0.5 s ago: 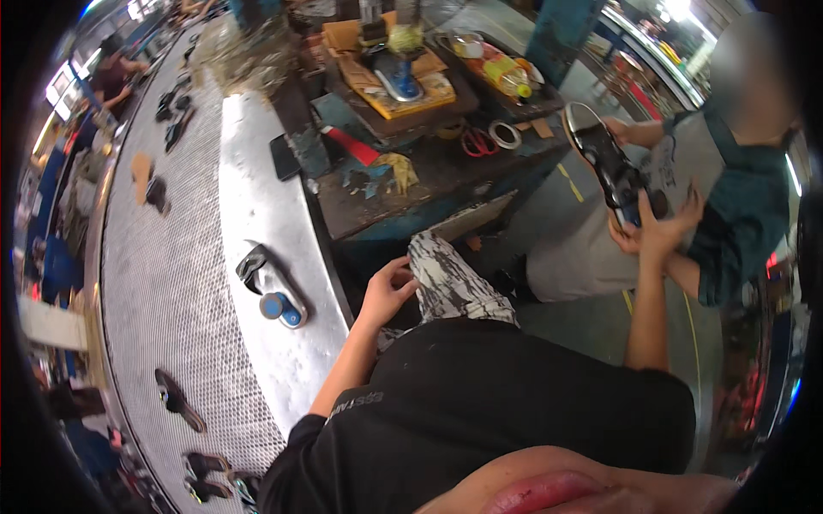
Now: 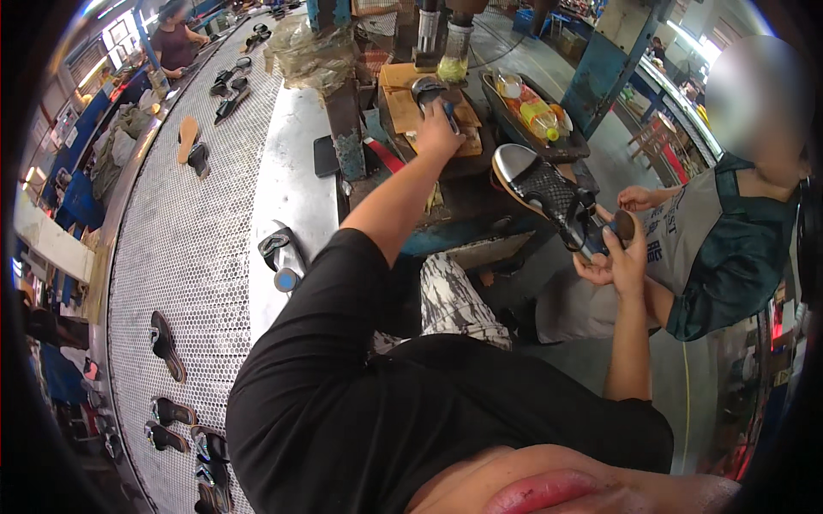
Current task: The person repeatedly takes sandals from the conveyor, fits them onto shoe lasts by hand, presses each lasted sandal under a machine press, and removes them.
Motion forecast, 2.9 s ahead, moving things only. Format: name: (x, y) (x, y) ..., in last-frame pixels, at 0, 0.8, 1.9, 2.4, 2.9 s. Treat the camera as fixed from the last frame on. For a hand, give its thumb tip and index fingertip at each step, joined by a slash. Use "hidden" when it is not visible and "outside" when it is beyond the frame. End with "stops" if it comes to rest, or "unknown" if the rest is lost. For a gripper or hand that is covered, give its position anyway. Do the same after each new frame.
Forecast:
black sandal on silver last: (435, 103) (373, 257) (400, 285) (433, 307) (370, 379)
black sandal on silver and blue last: (553, 199) (460, 115) (462, 108) (471, 108) (487, 119)
left hand: (462, 136)/(437, 101) (399, 304)/(376, 275) (418, 330)/(398, 298) (449, 363)/(427, 345) (419, 418)/(392, 414)
right hand: (609, 229)/(615, 213) (473, 120)/(496, 113) (461, 146)/(483, 119) (473, 137)/(494, 125) (484, 154)/(510, 128)

